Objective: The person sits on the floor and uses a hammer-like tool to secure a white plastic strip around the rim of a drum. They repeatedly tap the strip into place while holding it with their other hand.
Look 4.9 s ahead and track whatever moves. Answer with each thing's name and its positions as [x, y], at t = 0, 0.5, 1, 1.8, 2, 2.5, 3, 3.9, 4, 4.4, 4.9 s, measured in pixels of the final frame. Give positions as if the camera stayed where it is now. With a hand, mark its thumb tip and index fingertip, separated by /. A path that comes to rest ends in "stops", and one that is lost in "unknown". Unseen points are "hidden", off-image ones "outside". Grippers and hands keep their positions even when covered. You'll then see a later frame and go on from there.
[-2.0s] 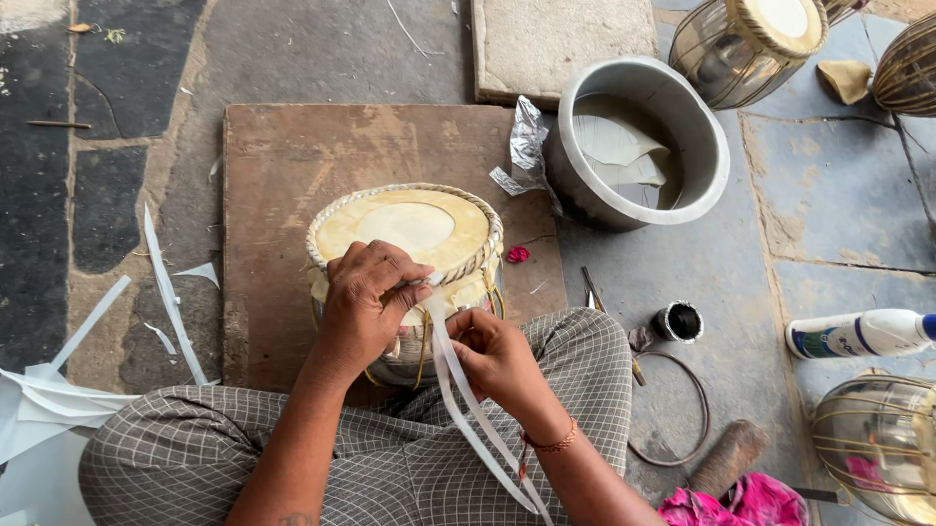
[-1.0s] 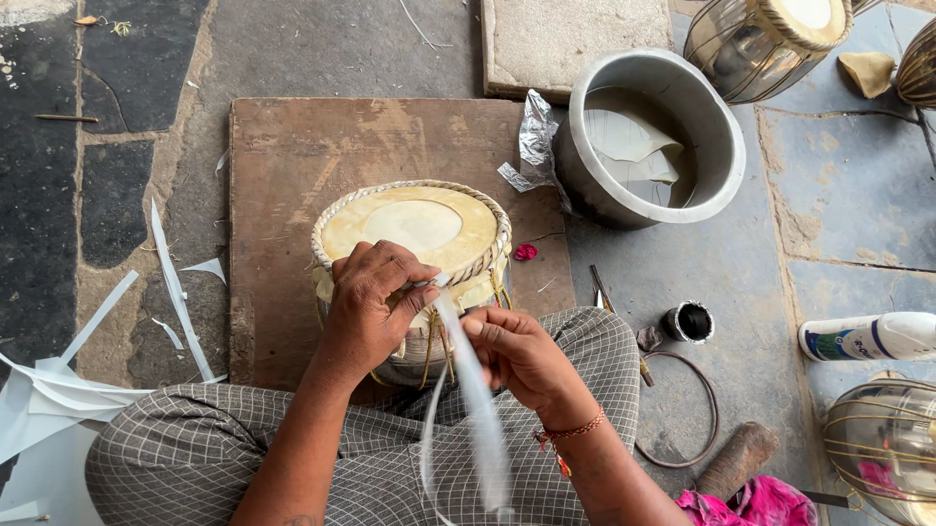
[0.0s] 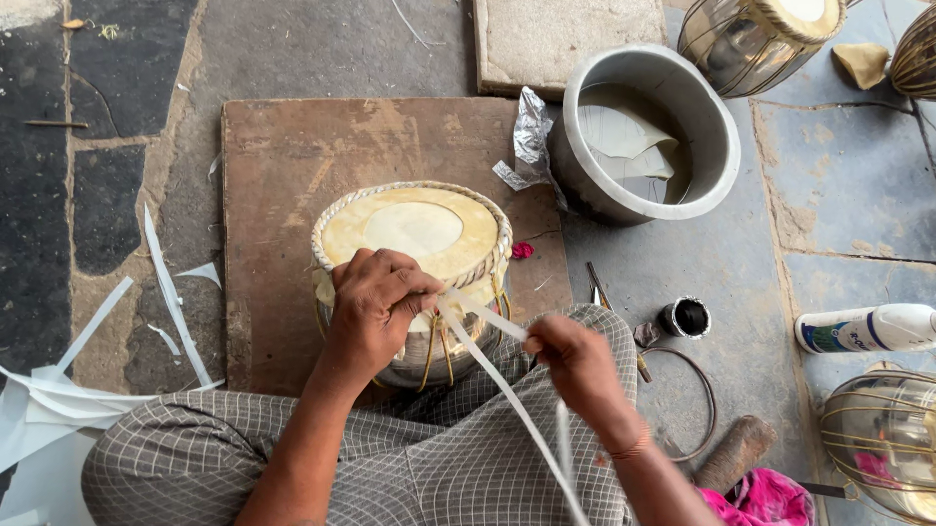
drum with cream skin and braided rim: [411, 260] [413, 259] [400, 254] [433, 277] [431, 275] [429, 274] [433, 285] stops
long white plastic strip: [490, 317] [460, 314] [455, 334] [497, 415] [497, 415] [497, 415] [462, 450] [440, 435] [427, 454] [450, 422] [412, 447]
awl with dark wooden handle: hidden hidden hidden [609, 282] [537, 255] [472, 265] [466, 303] stops
left hand: [439, 299]/[438, 289] [424, 282]/[412, 276] [401, 281]/[390, 264] [455, 336]/[445, 330] [462, 346]/[452, 336] [444, 339]/[442, 320] [411, 393]/[405, 401] [470, 473]/[481, 441] [474, 473]/[480, 449] [467, 463]/[469, 459] [419, 384]/[416, 380]
right hand: [529, 345]/[523, 351] [468, 345]/[484, 332] [447, 422]/[449, 384] [650, 251]/[644, 206] [576, 211]/[581, 182] [446, 264]/[465, 243] [454, 430]/[470, 401] [495, 490]/[492, 475] [479, 484]/[477, 473] [456, 420]/[456, 421] [399, 507]/[411, 512]

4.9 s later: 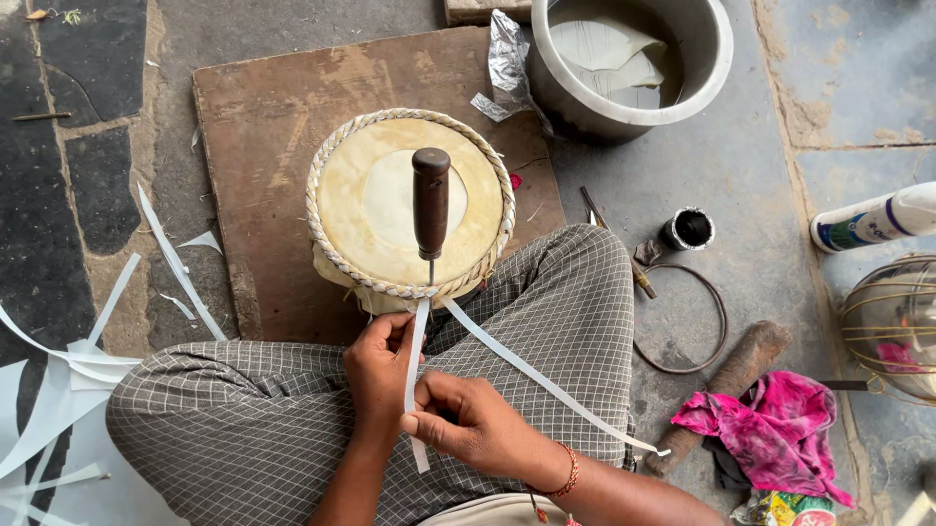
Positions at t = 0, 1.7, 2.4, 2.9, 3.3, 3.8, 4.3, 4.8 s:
long white plastic strip: [414, 373] [377, 366] [465, 333] [476, 367] [468, 228] [475, 365] stops
awl with dark wooden handle: [430, 209] hidden [604, 24] [499, 462] [499, 462] [506, 464] [555, 213] [469, 215]
left hand: [419, 319]/[417, 317] [373, 301]/[357, 300] [424, 315]/[446, 303] [415, 308]/[425, 283] [413, 310]/[418, 276] [448, 287]/[437, 290] stops
right hand: [405, 425]/[420, 430] [336, 200]/[338, 176] outside/[564, 24] [476, 362]/[473, 345] [472, 200]/[470, 195] [503, 475]/[474, 463] [574, 194]/[595, 159] [446, 220]/[475, 185]

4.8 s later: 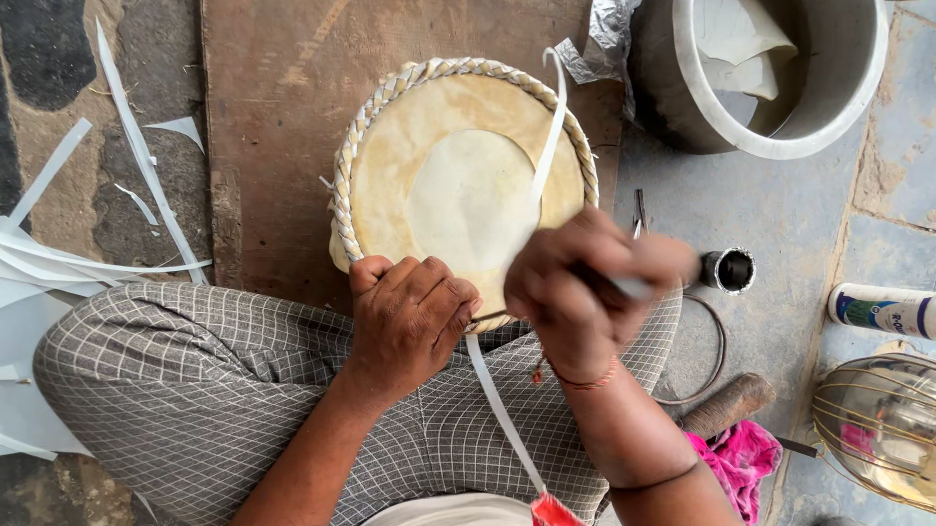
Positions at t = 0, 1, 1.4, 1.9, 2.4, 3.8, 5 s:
drum with cream skin and braided rim: [465, 194] [465, 199] [465, 199] [465, 199] [465, 199] [465, 199] [418, 175]
long white plastic strip: [494, 402] [462, 373] [470, 396] [501, 413] [460, 414] [423, 389] [409, 321]
awl with dark wooden handle: [592, 285] [489, 251] [489, 251] [489, 251] [489, 251] [489, 251] [520, 139]
left hand: [480, 297]/[471, 296] [468, 340]/[457, 337] [409, 337]/[431, 327] [494, 411]/[499, 397] [487, 405]/[487, 387] [436, 307]/[440, 298] [414, 293]/[428, 282]
right hand: [540, 257]/[595, 227] [462, 405]/[460, 405] [553, 380]/[551, 379] [506, 411]/[505, 398] [509, 400]/[501, 379] [411, 456]/[435, 457] [487, 109]/[467, 34]

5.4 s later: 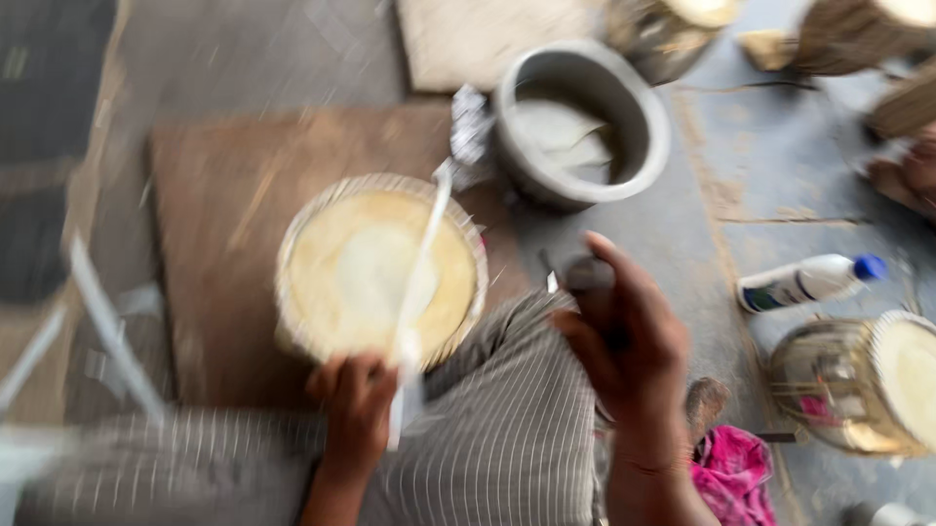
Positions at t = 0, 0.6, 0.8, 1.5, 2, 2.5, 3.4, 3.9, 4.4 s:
long white plastic strip: [405, 343] [410, 325] [423, 264] [423, 257] [423, 257] [423, 257] [423, 257] [423, 257] [498, 325]
awl with dark wooden handle: [592, 300] outside outside [482, 524] [492, 267] [431, 237] [528, 419] [468, 444] [481, 457]
left hand: [393, 381]/[410, 366] [404, 362]/[401, 348] [401, 365]/[400, 361] [434, 380]/[438, 350] [444, 378]/[436, 359] [443, 378]/[439, 369] [441, 379]/[431, 370] [417, 309]/[400, 299] [464, 329]/[459, 321]
right hand: [540, 317]/[562, 260] [416, 357]/[422, 343] [466, 240]/[458, 238] outside/[467, 513] [509, 248]/[543, 211] [436, 233]/[443, 193] [535, 441]/[517, 389] [472, 440]/[466, 396] [510, 386]/[485, 390]

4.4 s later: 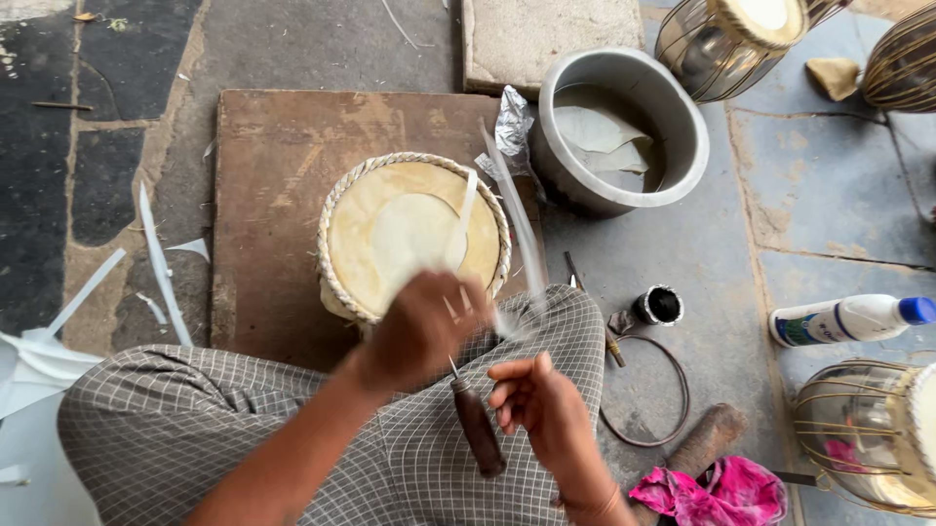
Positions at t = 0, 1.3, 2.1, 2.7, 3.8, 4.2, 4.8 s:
long white plastic strip: [512, 307] [426, 395] [383, 298] [378, 292] [461, 347] [480, 397] [480, 397]
awl with dark wooden handle: [475, 424] [475, 424] [468, 413] [467, 414] [504, 510] stops
left hand: [479, 307]/[475, 298] [507, 412]/[500, 389] [430, 314]/[414, 309] [432, 311]/[414, 307] [444, 326]/[434, 309] [437, 351]/[433, 328] [431, 350]/[424, 335]
right hand: [517, 372]/[493, 374] [510, 410]/[510, 397] [448, 432]/[469, 382] [446, 437]/[468, 386] [483, 343]/[483, 365] [564, 381]/[560, 369] [516, 489]/[510, 449]

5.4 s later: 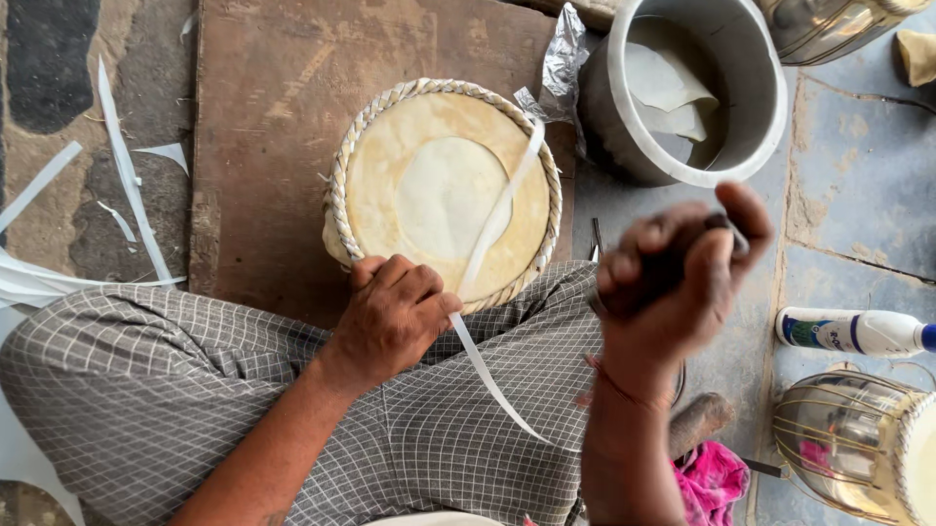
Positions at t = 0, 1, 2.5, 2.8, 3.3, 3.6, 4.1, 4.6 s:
long white plastic strip: [486, 377] [486, 377] [486, 377] [486, 377] [486, 377] [486, 377] [472, 334] [540, 364]
awl with dark wooden handle: [655, 270] [530, 165] [469, 164] [584, 310] [552, 393] [487, 397] [472, 391] [486, 433]
left hand: [458, 320]/[458, 308] [466, 332]/[460, 323] [464, 328]/[457, 314] [466, 327]/[463, 312] [464, 314]/[456, 301] [455, 304]/[451, 286] [504, 201]/[474, 176] [519, 333]/[515, 328]
right hand: [716, 258]/[704, 224] [598, 134]/[553, 129] [462, 198]/[473, 167] [623, 311]/[634, 299] [535, 411]/[531, 358] [468, 397]/[481, 349] [470, 368]/[464, 325] [535, 340]/[516, 336]

